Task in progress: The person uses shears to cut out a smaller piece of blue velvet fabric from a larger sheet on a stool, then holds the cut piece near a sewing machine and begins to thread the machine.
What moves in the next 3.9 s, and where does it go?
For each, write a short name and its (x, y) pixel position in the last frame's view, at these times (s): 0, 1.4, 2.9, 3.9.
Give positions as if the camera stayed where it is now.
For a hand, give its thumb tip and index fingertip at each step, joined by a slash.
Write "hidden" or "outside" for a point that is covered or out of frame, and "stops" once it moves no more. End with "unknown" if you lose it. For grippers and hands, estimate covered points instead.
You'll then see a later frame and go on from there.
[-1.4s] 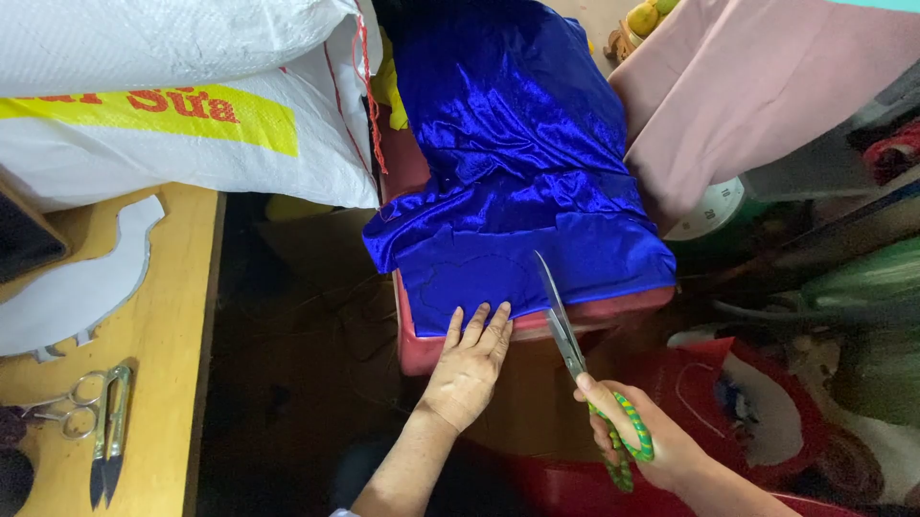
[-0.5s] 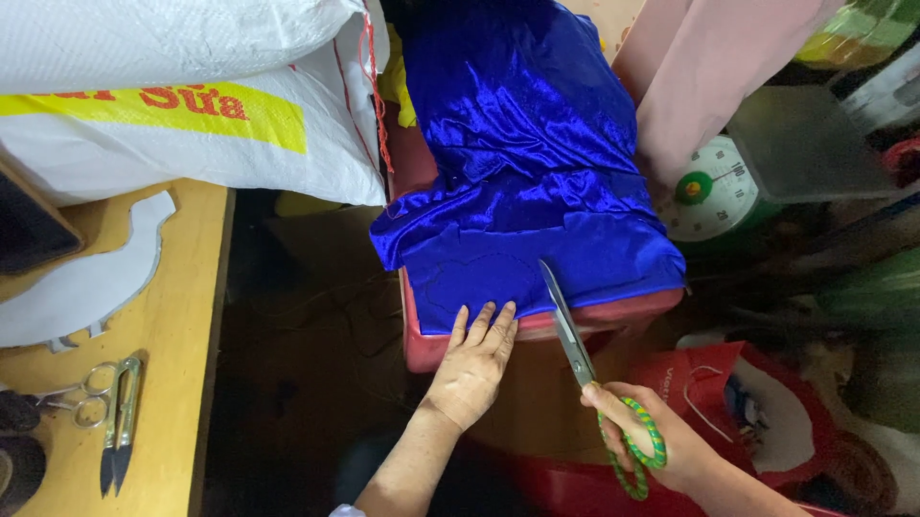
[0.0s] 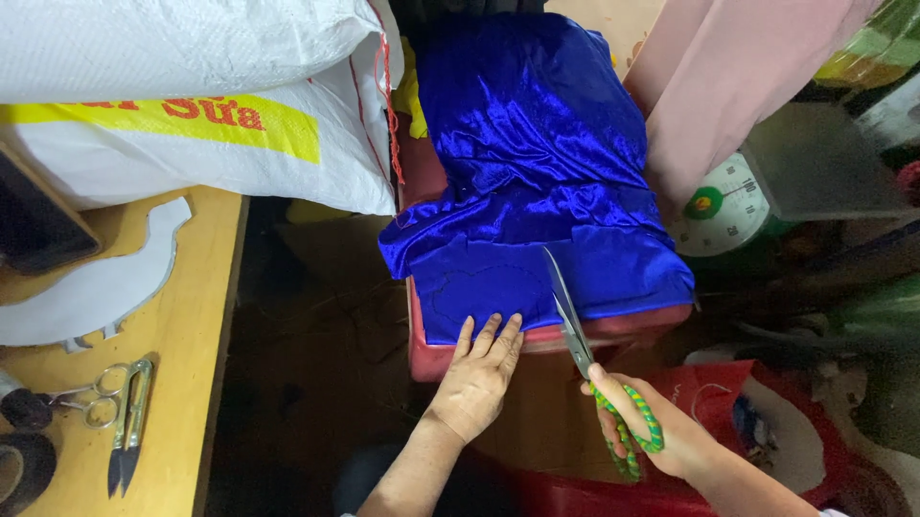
large shears with green-yellow handles: (586, 363) (578, 343) (638, 246) (620, 212)
left hand: (493, 376)/(523, 333) (497, 374)/(524, 333) (519, 364)/(524, 324) (516, 361)/(524, 330)
right hand: (593, 368)/(583, 416) (585, 347)/(570, 377) (657, 237)/(680, 259) (652, 226)/(655, 220)

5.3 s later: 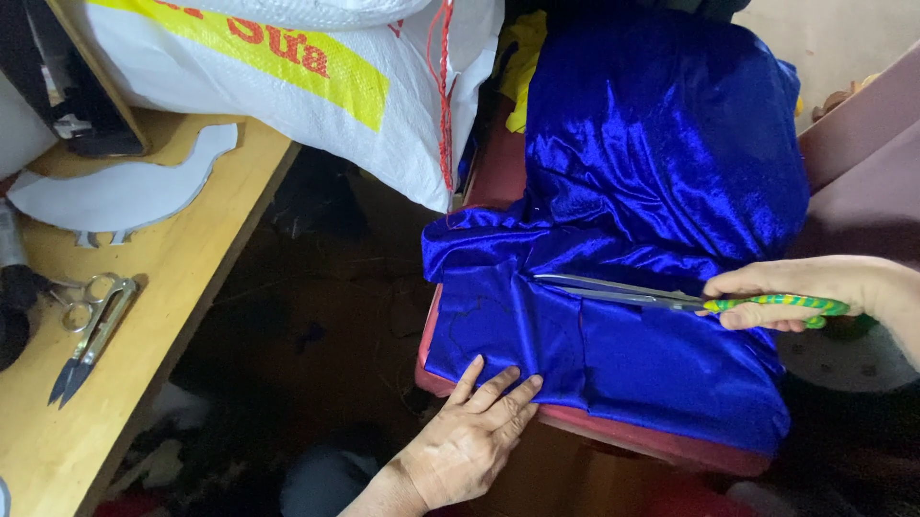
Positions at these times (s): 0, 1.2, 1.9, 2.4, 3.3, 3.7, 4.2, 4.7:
large shears with green-yellow handles: (693, 303) (754, 325) (667, 310) (667, 311) (667, 302) (706, 319) (726, 346) (626, 305)
small blue velvet piece: (506, 333) (500, 329) (504, 336) (502, 335) (494, 334) (480, 333) (472, 328) (478, 335)
left hand: (511, 442)/(538, 407) (556, 382)/(563, 358) (551, 401)/(563, 372) (553, 403)/(565, 375) (536, 402)/(553, 372) (496, 378)/(518, 351) (480, 360)/(505, 337) (508, 383)/(531, 362)
right hand: (722, 327)/(737, 330) (789, 346)/(786, 350) (693, 334)/(693, 338) (692, 339)/(697, 339) (696, 327)/(703, 331) (747, 334)/(749, 347) (775, 362)/(730, 333) (654, 324)/(658, 333)

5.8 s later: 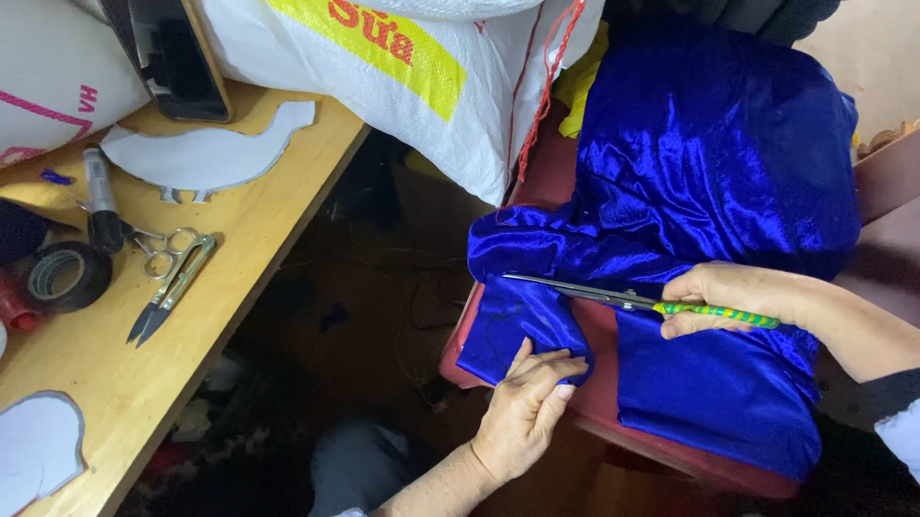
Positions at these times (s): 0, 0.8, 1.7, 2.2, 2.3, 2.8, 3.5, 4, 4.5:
large shears with green-yellow handles: (644, 303) (676, 299) (683, 334) (724, 384) (719, 375) (703, 384) outside stops
small blue velvet piece: (523, 332) (525, 338) (541, 358) (528, 372) (519, 382) (513, 411) (507, 419) (482, 487) outside
left hand: (567, 387)/(584, 371) (572, 390)/(587, 374) (592, 443)/(577, 377) (482, 377)/(475, 378) (474, 385)/(459, 397) (483, 411)/(504, 369) (496, 376)/(512, 354) (479, 430)/(492, 416) (444, 477)/(444, 465)
right hand: (662, 335)/(692, 328) (703, 333)/(725, 324) (694, 374)/(696, 371) (709, 425)/(734, 390) (698, 407)/(729, 367) (700, 389)/(695, 326) (491, 398)/(458, 332) (460, 455)/(432, 424) outside/(350, 460)

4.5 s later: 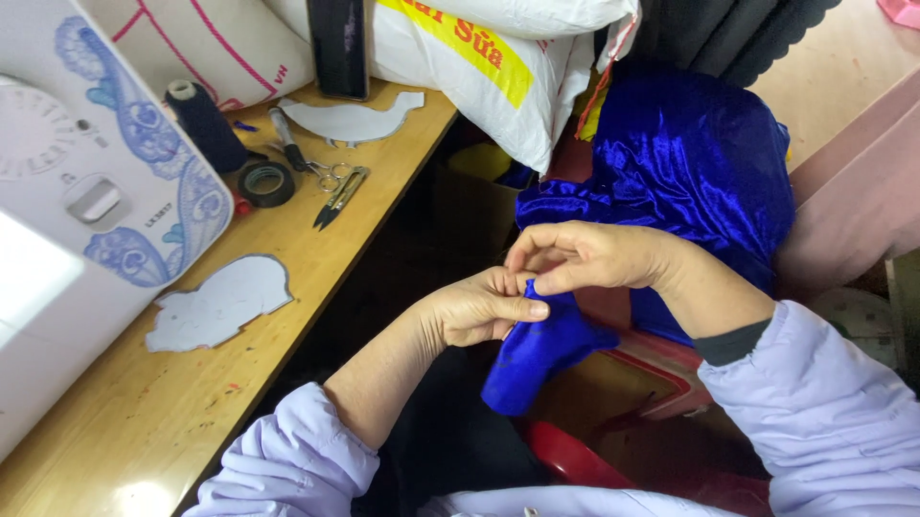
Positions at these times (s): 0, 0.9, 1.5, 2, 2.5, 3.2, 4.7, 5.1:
small blue velvet piece: (539, 345) (509, 324) (542, 310) (578, 308) (567, 315) (547, 315) (589, 317) (586, 323)
left hand: (543, 310)/(542, 303) (514, 338)/(507, 315) (452, 302)/(481, 311) (495, 337)/(501, 313) (478, 310)/(478, 310) (471, 243)/(476, 246) (541, 337)/(538, 342) (524, 371)/(516, 315)
right hand: (534, 291)/(502, 270) (533, 268)/(529, 264) (609, 252)/(598, 244) (635, 260)/(624, 252) (645, 265)/(633, 257) (630, 277)/(625, 272) (600, 225)/(585, 224) (595, 226)/(580, 229)

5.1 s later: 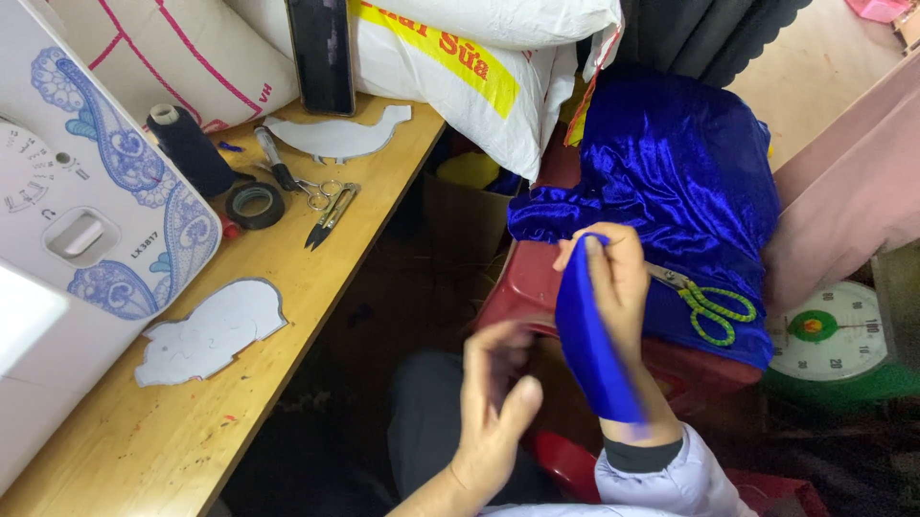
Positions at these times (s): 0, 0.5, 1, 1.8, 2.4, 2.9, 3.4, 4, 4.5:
large shears with green-yellow handles: (683, 286) (683, 286) (683, 286) (683, 286) (683, 286) (683, 286) (697, 240) (721, 239) (695, 250)
small blue velvet piece: (589, 333) (551, 312) (546, 274) (560, 263) (552, 268) (557, 263) stops
left hand: (532, 386)/(519, 329) (478, 311)/(484, 312) (532, 211)/(531, 223) (554, 204)/(551, 191) (544, 304)/(537, 311) (540, 301)/(532, 297) (570, 331)/(578, 276) (575, 317)/(584, 289) (563, 318)/(574, 298)
right hand: (594, 237)/(578, 239) (599, 242)/(592, 245) (609, 281)/(609, 284) (606, 295)/(602, 299) (606, 293)/(603, 299) (600, 306)/(606, 314) (727, 323)/(713, 300) (716, 312)/(707, 287) (665, 326)/(665, 325)

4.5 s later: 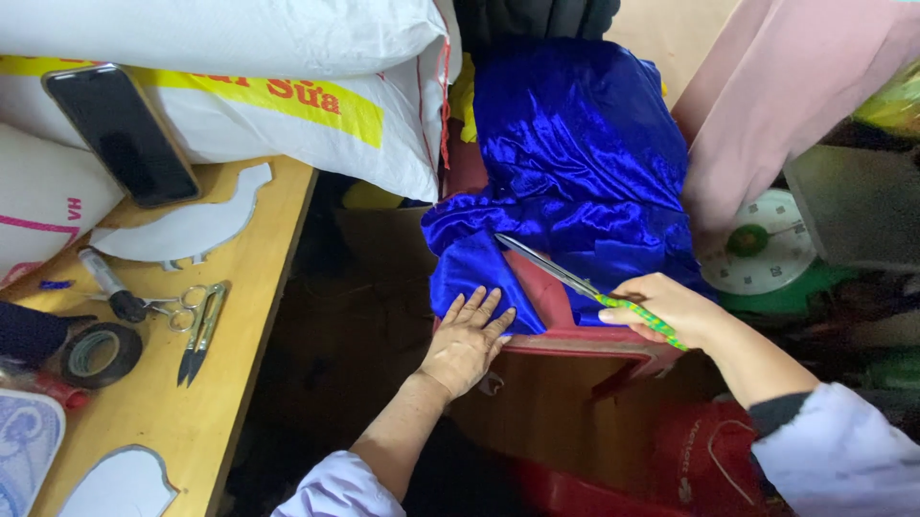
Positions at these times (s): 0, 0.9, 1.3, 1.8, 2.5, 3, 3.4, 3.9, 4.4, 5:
large shears with green-yellow handles: (597, 294) (612, 434) (605, 473) (606, 461) (607, 459) (581, 424) (580, 423) (562, 401) (566, 405) (563, 395)
left hand: (507, 339)/(513, 313) (497, 330)/(508, 307) (499, 323)/(509, 306) (499, 326)/(511, 311) (498, 327)/(512, 311) (501, 328)/(514, 311) (508, 286)/(506, 263) (508, 285)/(502, 251) stops
right hand: (607, 320)/(608, 315) (683, 438)/(590, 466) (672, 474)/(598, 507) (666, 457)/(585, 500) (668, 456)/(587, 498) (631, 423)/(558, 458) (628, 423)/(556, 460) (610, 400)/(540, 435) (609, 408)/(548, 440) (610, 390)/(551, 432)

